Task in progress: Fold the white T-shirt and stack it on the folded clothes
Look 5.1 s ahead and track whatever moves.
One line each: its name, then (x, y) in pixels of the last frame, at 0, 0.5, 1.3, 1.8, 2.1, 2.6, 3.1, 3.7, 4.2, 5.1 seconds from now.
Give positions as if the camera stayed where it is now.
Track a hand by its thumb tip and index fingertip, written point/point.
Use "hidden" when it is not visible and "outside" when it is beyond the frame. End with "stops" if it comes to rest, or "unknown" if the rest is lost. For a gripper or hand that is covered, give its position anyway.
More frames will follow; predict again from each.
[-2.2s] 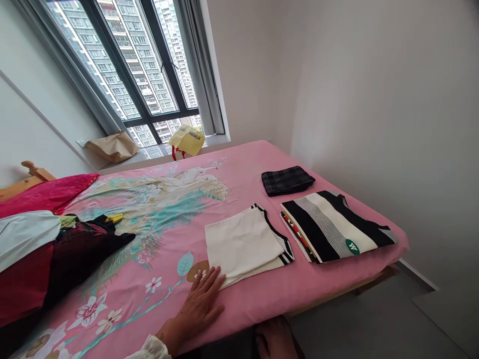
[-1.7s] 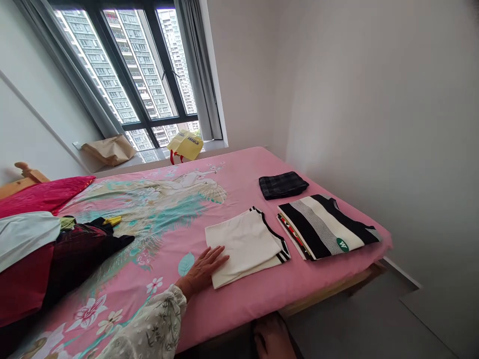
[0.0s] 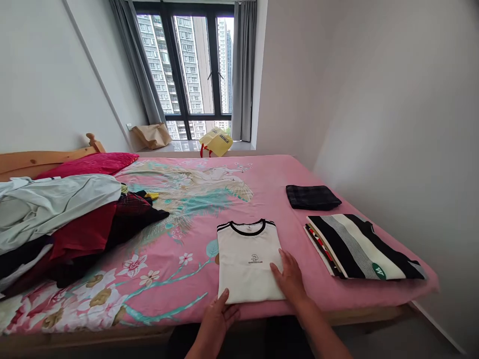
left hand: (228, 289)/(229, 289) (224, 284)/(222, 274) (224, 250)/(221, 258) (224, 248)/(220, 257) (225, 250)/(221, 258) (224, 250)/(218, 261) (225, 250)/(218, 262) (222, 251)/(218, 263) (223, 256)/(217, 267) unknown
right hand: (274, 265)/(279, 252) (286, 274)/(290, 280) (280, 242)/(281, 250) (278, 242)/(280, 249) (278, 243)/(279, 250) (279, 243)/(281, 253) (279, 243)/(282, 253) (279, 245)/(282, 255) (280, 249)/(283, 258) (284, 265)/(287, 273)

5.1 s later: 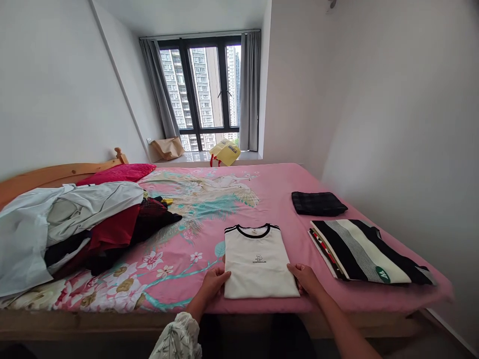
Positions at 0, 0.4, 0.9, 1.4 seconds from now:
right hand: (287, 263)/(290, 271) (294, 276)/(299, 286) (297, 280)/(296, 281) (299, 278)/(294, 274)

